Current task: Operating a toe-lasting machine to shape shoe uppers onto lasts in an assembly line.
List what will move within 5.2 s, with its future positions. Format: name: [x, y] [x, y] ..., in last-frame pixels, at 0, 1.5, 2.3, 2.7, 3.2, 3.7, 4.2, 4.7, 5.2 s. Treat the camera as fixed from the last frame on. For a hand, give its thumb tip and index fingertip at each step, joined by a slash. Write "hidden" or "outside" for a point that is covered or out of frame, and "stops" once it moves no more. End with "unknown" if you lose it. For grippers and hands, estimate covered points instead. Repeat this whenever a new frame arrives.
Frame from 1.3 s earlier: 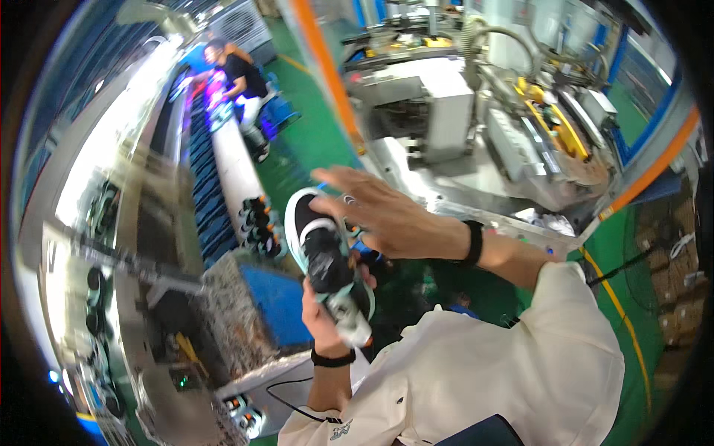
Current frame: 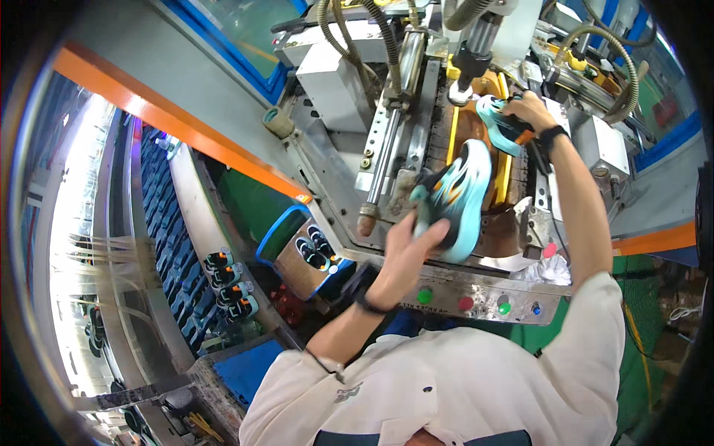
black and turquoise sneaker: [457, 201] [340, 441] outside stops
black and turquoise sneaker: hidden hidden outside outside outside [614, 239] [634, 211] [519, 113] [510, 126]
black and turquoise sneaker: hidden hidden hidden hidden hidden [599, 158] [521, 109] [442, 229] [362, 348]
left hand: [442, 226]/[442, 215] [343, 437]/[347, 438] outside outside/[297, 442] [320, 409]/[356, 387] [586, 209]/[571, 188] [528, 126]/[509, 113] [425, 275]/[415, 254] [376, 358]/[370, 347]
right hand: [507, 108]/[518, 107] [209, 299]/[205, 292] outside outside/[121, 445] [350, 400]/[338, 352] [608, 250]/[618, 234] [644, 221]/[650, 211] [516, 103]/[527, 99] [476, 161]/[478, 161]

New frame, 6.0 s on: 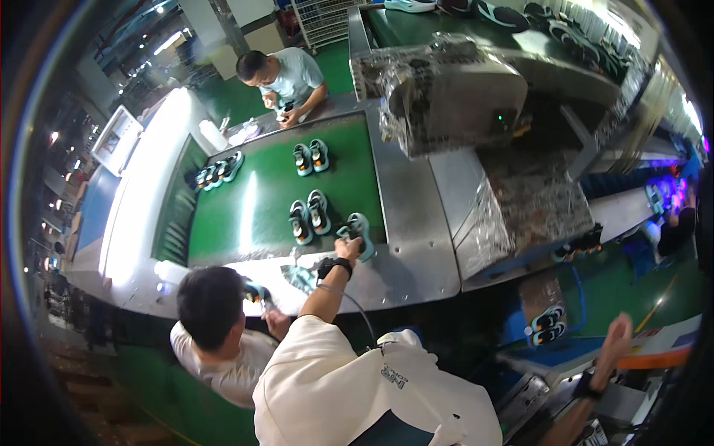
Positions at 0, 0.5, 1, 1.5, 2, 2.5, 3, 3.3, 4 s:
black and turquoise sneaker: [356, 235] [333, 213] stops
black and turquoise sneaker: hidden [522, 20] [533, 18] [573, 392] outside outside outside outside outside
black and turquoise sneaker: hidden hidden hidden hidden hidden outside outside [585, 438] [477, 367]
left hand: [360, 239]/[355, 239] [341, 226]/[326, 220] [353, 208]/[336, 197] [570, 345]/[556, 390] outside outside outside [559, 416]/[563, 408] [457, 365]/[457, 351]
right hand: [618, 322]/[623, 315] [543, 24]/[547, 10] [551, 38]/[558, 13] [572, 400]/[600, 384] outside outside outside outside [504, 416]/[507, 413]

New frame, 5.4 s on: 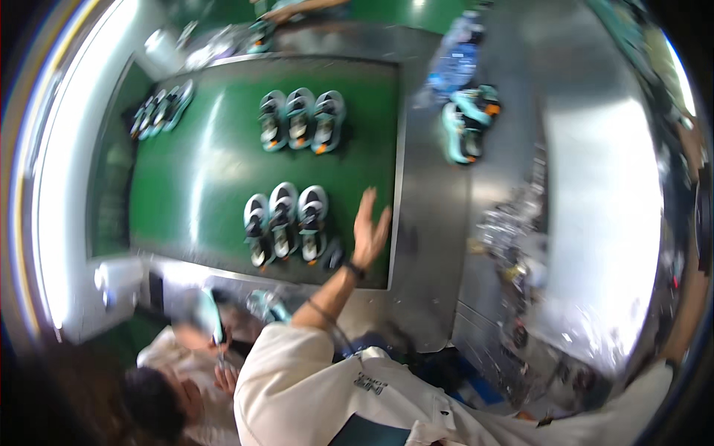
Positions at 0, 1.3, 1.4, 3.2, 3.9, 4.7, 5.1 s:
black and turquoise sneaker: hidden outside outside [452, 421] [330, 219] stops
black and turquoise sneaker: hidden hidden hidden hidden [654, 68] hidden outside
left hand: [389, 213]/[377, 194] outside outside [439, 409]/[439, 402] [335, 237]/[317, 226] [341, 239]/[319, 222] [520, 426]/[509, 427]
right hand: [681, 130]/[685, 119] outside outside [445, 432]/[446, 430] [684, 297]/[689, 283] unknown

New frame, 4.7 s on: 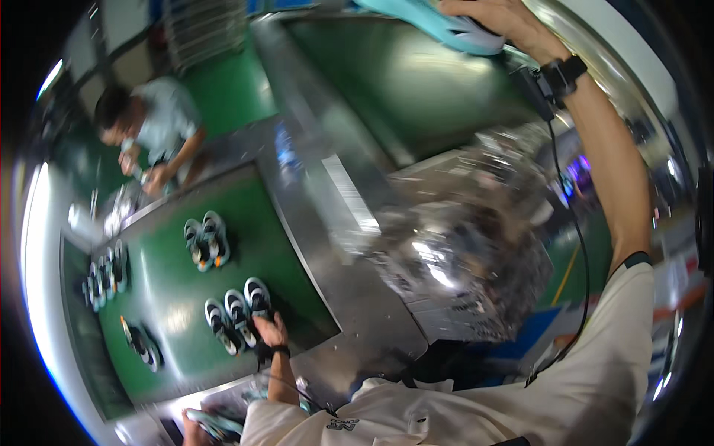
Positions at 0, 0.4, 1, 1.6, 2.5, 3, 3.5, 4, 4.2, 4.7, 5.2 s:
black and turquoise sneaker: [437, 20] [553, 367] outside outside [544, 445] [556, 443] hidden hidden hidden hidden hidden
black and turquoise sneaker: hidden hidden outside outside [573, 401] [501, 408] [315, 330] [282, 283] [278, 290] [279, 310] [279, 310]
black and turquoise sneaker: hidden hidden hidden hidden hidden hidden hidden [464, 52] [535, 125] [620, 332] outside
left hand: [279, 315]/[255, 312] [509, 344]/[516, 353] outside outside/[545, 445] [550, 404]/[546, 395] [483, 408]/[476, 403] [314, 328]/[306, 325] [296, 299]/[274, 296] [292, 303]/[273, 301] [510, 354]/[520, 341] outside
right hand: [448, 15]/[453, 10] [588, 381]/[604, 362] outside outside [549, 443]/outside [500, 409]/[500, 408] [590, 324]/[590, 318] [466, 72]/[475, 42] [469, 59]/[475, 16] [628, 334]/[629, 307] outside

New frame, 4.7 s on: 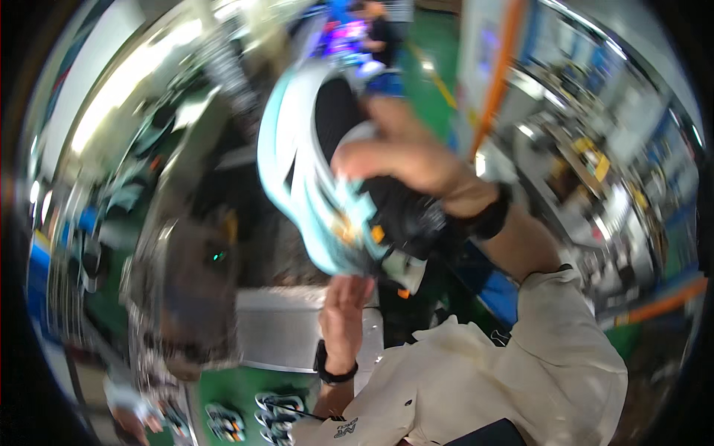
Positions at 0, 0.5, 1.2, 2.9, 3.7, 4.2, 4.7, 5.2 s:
black and turquoise sneaker: [340, 173] [595, 236] [645, 296] hidden hidden hidden hidden hidden
black and turquoise sneaker: hidden hidden [628, 218] [352, 357] [228, 395] [169, 400] hidden hidden
black and turquoise sneaker: hidden hidden hidden hidden hidden [157, 173] [534, 208] [634, 286]
left hand: [322, 312]/[342, 272] [586, 235]/[579, 226] [611, 237]/[602, 225] [356, 358]/[353, 358] [237, 393]/[230, 405] [329, 347]/[316, 315] [541, 218]/[538, 201] [638, 272]/[631, 268]
right hand: [337, 166]/[322, 131] [607, 255]/[609, 236] [647, 304]/[653, 302] [507, 216]/[506, 211] unknown

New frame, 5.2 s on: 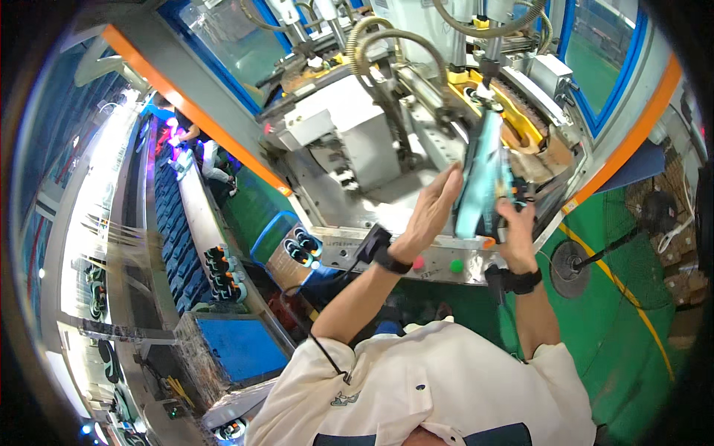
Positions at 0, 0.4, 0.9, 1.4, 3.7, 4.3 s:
black and turquoise sneaker: [489, 178] [558, 173] [449, 107] [423, 115] hidden hidden
black and turquoise sneaker: [480, 98] [440, 108] [389, 144] [263, 246] hidden hidden
black and turquoise sneaker: hidden hidden hidden hidden [159, 384] [442, 222]
left hand: [458, 174]/[459, 165] [459, 121]/[434, 117] [390, 160]/[394, 158] [283, 288]/[284, 281] [216, 403]/[232, 375] [431, 232]/[419, 203]
right hand: [498, 203]/[501, 190] [566, 185]/[578, 170] [450, 93]/[464, 91] [415, 112]/[422, 104] [127, 357]/[116, 352] [450, 238]/[465, 208]

